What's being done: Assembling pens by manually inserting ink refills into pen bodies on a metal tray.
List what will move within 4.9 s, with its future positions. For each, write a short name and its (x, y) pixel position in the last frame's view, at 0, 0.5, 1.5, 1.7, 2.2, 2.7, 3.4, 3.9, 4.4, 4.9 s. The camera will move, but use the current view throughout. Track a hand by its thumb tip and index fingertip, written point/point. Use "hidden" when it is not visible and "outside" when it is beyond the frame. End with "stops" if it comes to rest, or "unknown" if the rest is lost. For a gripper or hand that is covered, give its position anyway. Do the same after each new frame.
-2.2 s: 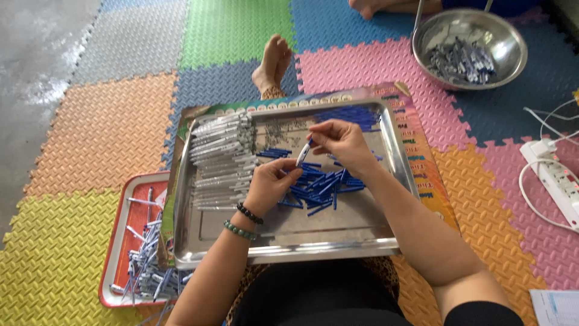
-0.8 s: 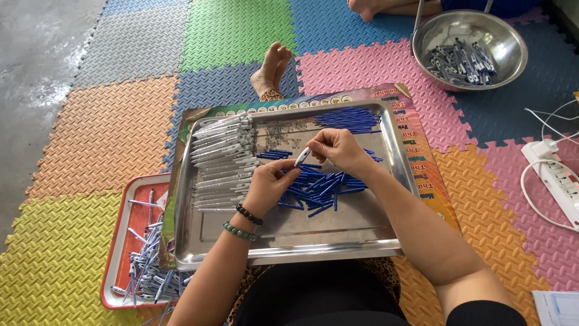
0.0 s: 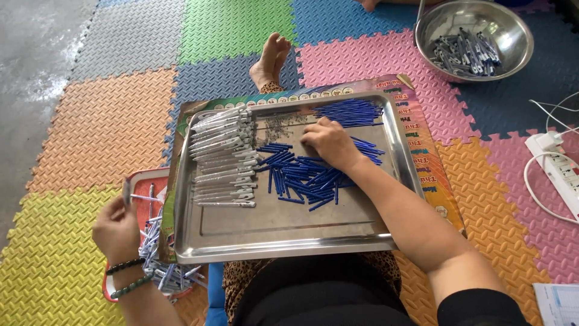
white and clear pen body: hidden hidden hidden (258, 148) (298, 154) (297, 154) (289, 152) (293, 153) (299, 157) (295, 153)
thin blue ink refill: hidden hidden hidden hidden hidden hidden (339, 134) (312, 137) (315, 142) hidden
left hand: (134, 197)/(126, 203) (124, 213)/(112, 205) (232, 175)/(233, 171) (263, 145)/(266, 137) (294, 165)/(295, 151) (295, 165)/(294, 148) (291, 158)/(288, 147) (294, 162)/(291, 149) (297, 168)/(295, 153) (297, 163)/(294, 149)
right hand: (306, 141)/(302, 139) (314, 132)/(309, 125) (315, 134)/(314, 126) (319, 130)/(317, 121) (314, 133)/(313, 126) (306, 142)/(299, 132) (348, 140)/(349, 137) (325, 133)/(322, 131) (322, 130)/(321, 128) (316, 139)/(310, 131)

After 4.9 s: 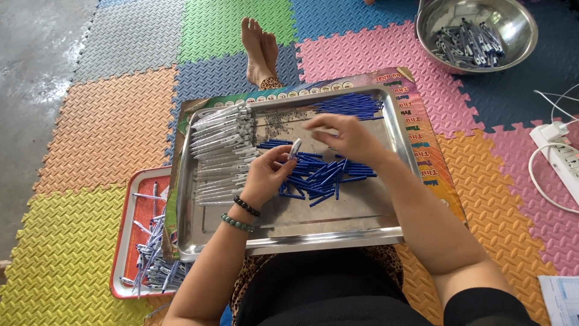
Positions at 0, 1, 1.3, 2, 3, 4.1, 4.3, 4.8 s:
white and clear pen body: (293, 152) (296, 151) (296, 151) (300, 154) (298, 152) (299, 151) (299, 151) (304, 146)
right hand: (313, 137)/(306, 129) (326, 130)/(323, 125) (323, 129)/(319, 125) (317, 130)/(316, 127) (316, 128)/(314, 130) (314, 129)/(312, 135) (315, 127)/(313, 133) (316, 127)/(316, 124)

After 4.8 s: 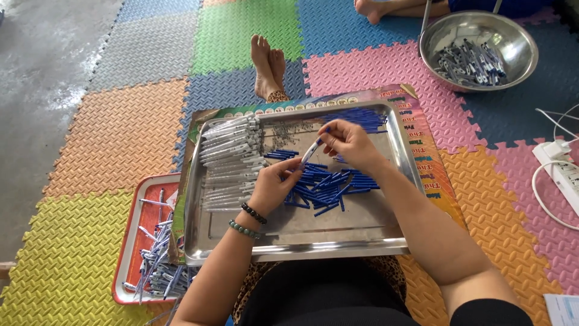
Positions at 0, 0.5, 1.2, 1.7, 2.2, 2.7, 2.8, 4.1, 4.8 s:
white and clear pen body: (308, 154) (310, 154) (310, 154) (309, 155) (308, 155) (308, 156) (308, 157) (309, 159) (280, 145)
left hand: (300, 174)/(300, 159) (297, 176)/(301, 162) (297, 177)/(302, 165) (296, 177)/(300, 164) (295, 176)/(299, 166) (294, 176)/(299, 164) (294, 176)/(300, 165) (295, 176)/(301, 165) (275, 162)/(276, 151)
right hand: (321, 136)/(321, 133) (326, 129)/(324, 130) (323, 131)/(324, 131) (321, 139)/(321, 137) (323, 135)/(323, 136) (321, 143)/(318, 144) (321, 142)/(316, 144) (320, 140)/(324, 156) (321, 137)/(324, 146)

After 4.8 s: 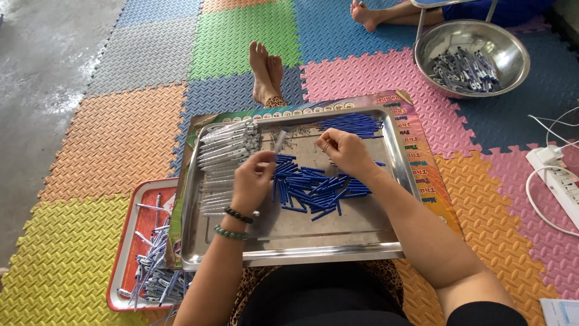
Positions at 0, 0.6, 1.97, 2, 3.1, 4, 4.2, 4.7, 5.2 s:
white and clear pen body: (278, 148) (282, 152) (296, 162) (296, 162) (287, 162) (286, 160) (290, 163) stops
left hand: (273, 165)/(274, 154) (280, 168)/(279, 152) (295, 171)/(295, 158) (295, 171)/(295, 158) (284, 160)/(289, 153) (284, 161)/(281, 139) (289, 164)/(282, 140) stops
right hand: (318, 140)/(322, 149) (314, 139)/(311, 132) (301, 152)/(299, 139) (300, 153)/(298, 141) (352, 152)/(351, 152) (310, 151)/(304, 146) (304, 155)/(300, 153) (300, 159)/(296, 156) (298, 159)/(295, 159)

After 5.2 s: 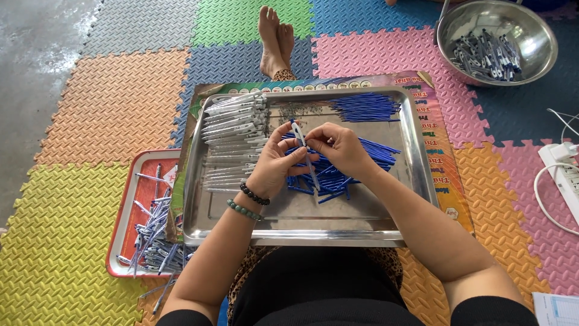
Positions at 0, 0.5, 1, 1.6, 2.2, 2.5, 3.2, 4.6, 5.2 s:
white and clear pen body: (303, 148) (302, 147) (314, 160) (311, 159) (308, 162) (306, 168) (312, 161) (310, 147) (310, 145)
short blue plastic tube: hidden hidden (330, 125) (339, 121) (334, 141) (333, 150) (334, 124) (323, 131) (323, 125)
left hand: (302, 147)/(294, 122) (304, 148)/(292, 119) (313, 163)/(309, 130) (310, 163)/(315, 142) (306, 164)/(313, 136) (305, 163)/(313, 142) (310, 164)/(315, 143) (306, 155)/(310, 139) (302, 158)/(307, 146)
right hand: (309, 142)/(306, 141) (310, 143)/(306, 139) (315, 129)/(320, 136) (321, 124)/(320, 129) (322, 141)/(327, 144) (324, 139)/(329, 140) (336, 107)/(338, 109) (323, 123)/(325, 120) (324, 123)/(323, 123)

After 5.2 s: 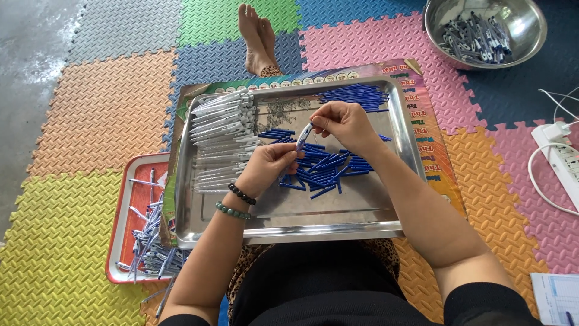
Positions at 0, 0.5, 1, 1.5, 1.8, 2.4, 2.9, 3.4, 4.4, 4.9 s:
white and clear pen body: (301, 142) (303, 143) (302, 148) (297, 148) (297, 147) (291, 140) (248, 135) (125, 212) hidden hidden
white and clear pen body: hidden hidden hidden hidden hidden hidden hidden (230, 187) (246, 187) (311, 149)
short blue plastic tube: (313, 122) (311, 123) (309, 124) (308, 126) (307, 124) (301, 118) hidden hidden hidden hidden
left hand: (294, 156)/(299, 144) (295, 156)/(300, 146) (299, 153)/(305, 141) (293, 146)/(300, 140) (293, 145)/(300, 138) (288, 139)/(297, 131) (246, 131)/(253, 122) (126, 205)/(126, 201) (247, 191)/(245, 185) (315, 140)/(314, 123)
right hand: (314, 120)/(313, 120) (315, 122)/(315, 124) (312, 124)/(312, 126) (310, 125)/(308, 122) (310, 124)/(308, 121) (313, 118)/(311, 105) (324, 113)/(322, 108) (315, 134)/(327, 132) (324, 120)/(319, 116) (320, 114)/(324, 108)

